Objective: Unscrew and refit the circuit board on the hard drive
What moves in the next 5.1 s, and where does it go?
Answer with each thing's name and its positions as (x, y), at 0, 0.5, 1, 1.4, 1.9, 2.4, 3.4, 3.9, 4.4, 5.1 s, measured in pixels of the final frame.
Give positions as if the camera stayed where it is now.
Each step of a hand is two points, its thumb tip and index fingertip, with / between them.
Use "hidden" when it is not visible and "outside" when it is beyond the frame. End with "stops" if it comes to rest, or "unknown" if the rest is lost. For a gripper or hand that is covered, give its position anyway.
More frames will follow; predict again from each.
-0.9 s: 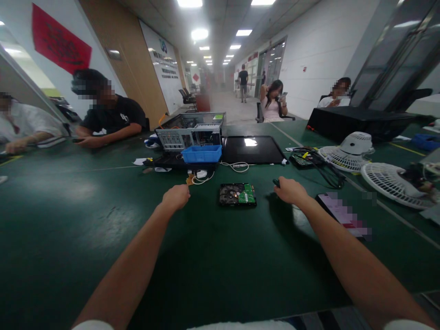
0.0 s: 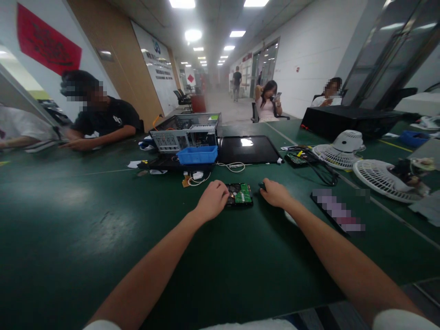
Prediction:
black hard drive with green circuit board: (234, 194) (236, 195) (237, 195) (237, 194) (236, 194) (235, 195) (240, 205) (243, 211) stops
screwdriver with dark green handle: (263, 188) (263, 188) (263, 187) (263, 187) (263, 187) (263, 187) (259, 185) (260, 180) (256, 182) (254, 183)
left hand: (227, 193)/(228, 194) (237, 195)/(237, 196) (237, 196)/(237, 196) (237, 196)/(238, 197) (237, 196)/(237, 197) (227, 186)/(225, 180) (229, 185)/(225, 178) (231, 188)/(228, 192) (235, 196)/(229, 196) (235, 196)/(229, 196)
right hand: (261, 189)/(264, 187) (261, 189)/(264, 187) (261, 189)/(264, 186) (261, 189)/(264, 186) (261, 189)/(264, 186) (261, 189)/(264, 187) (253, 188)/(256, 189) (254, 180)/(256, 184) (256, 176)/(256, 177) (254, 179)/(253, 179)

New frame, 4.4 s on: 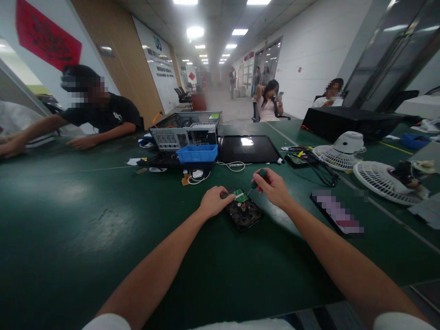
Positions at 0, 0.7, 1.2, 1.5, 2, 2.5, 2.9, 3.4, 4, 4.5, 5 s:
right hand: (256, 175)/(256, 176) (254, 178)/(253, 178) (249, 183)/(252, 169) (252, 182)/(252, 167) (252, 183)/(253, 170) (251, 184)/(256, 171) (251, 183)/(255, 172) (253, 182)/(256, 173) (248, 187)/(253, 172) stops

